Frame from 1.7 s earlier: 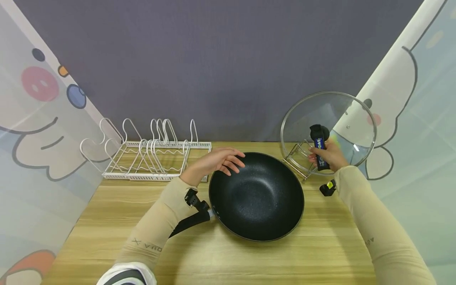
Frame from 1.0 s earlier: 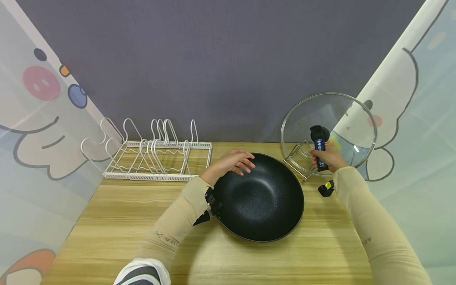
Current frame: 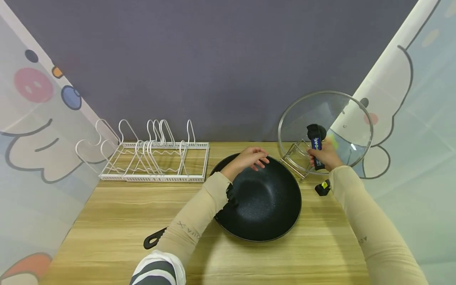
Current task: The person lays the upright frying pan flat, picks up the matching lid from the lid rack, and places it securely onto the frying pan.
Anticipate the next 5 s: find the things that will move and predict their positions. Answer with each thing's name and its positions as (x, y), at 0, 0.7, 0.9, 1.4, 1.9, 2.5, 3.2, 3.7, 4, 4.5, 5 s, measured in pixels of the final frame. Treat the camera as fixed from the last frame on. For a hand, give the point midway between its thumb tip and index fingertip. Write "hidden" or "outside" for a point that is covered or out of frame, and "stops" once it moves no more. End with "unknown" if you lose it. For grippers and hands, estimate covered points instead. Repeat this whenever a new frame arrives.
left hand: (269, 155) (278, 156) (280, 155) (286, 153) (290, 152) (289, 149) (289, 145) (291, 146) stops

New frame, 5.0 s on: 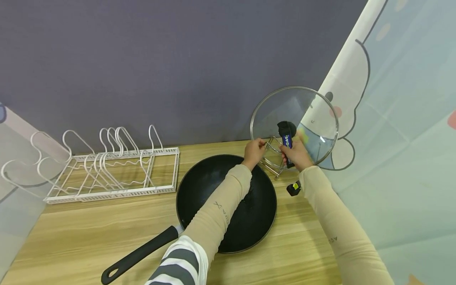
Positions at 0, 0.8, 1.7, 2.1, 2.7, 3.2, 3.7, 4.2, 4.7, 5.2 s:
glass pan lid with black and blue handle: (294, 128) (295, 129) (294, 128) (295, 128) (296, 129) (298, 129) (300, 126) (304, 125) (306, 120) (311, 116)
right hand: (282, 149) (282, 148) (281, 152) (281, 151) (282, 152) (283, 153) (285, 152) (288, 150) (290, 147) (294, 145)

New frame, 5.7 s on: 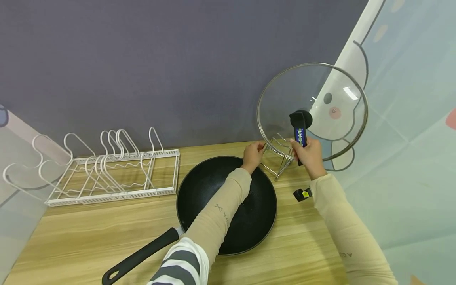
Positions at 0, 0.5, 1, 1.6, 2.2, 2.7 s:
glass pan lid with black and blue handle: (312, 113) (314, 108) (313, 105) (307, 106) (303, 110) (298, 114)
left hand: (265, 148) (265, 148) (264, 148) (257, 146) (252, 149) (244, 151)

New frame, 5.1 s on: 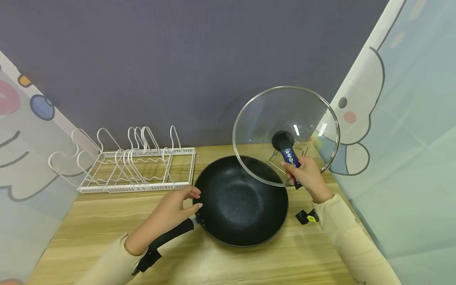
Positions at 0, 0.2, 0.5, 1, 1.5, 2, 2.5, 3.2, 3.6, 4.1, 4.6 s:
glass pan lid with black and blue handle: (286, 136) (284, 139) (280, 142) (275, 145) (271, 149) (267, 154) (265, 158) (259, 164) (257, 168) (254, 174) (250, 181)
left hand: (199, 203) (189, 210) (181, 217) (179, 229) (183, 235) stops
right hand: (286, 168) (285, 171) (283, 173) (279, 175) (277, 177) (275, 180) (274, 182) (272, 186) (272, 187) (271, 188) (269, 190)

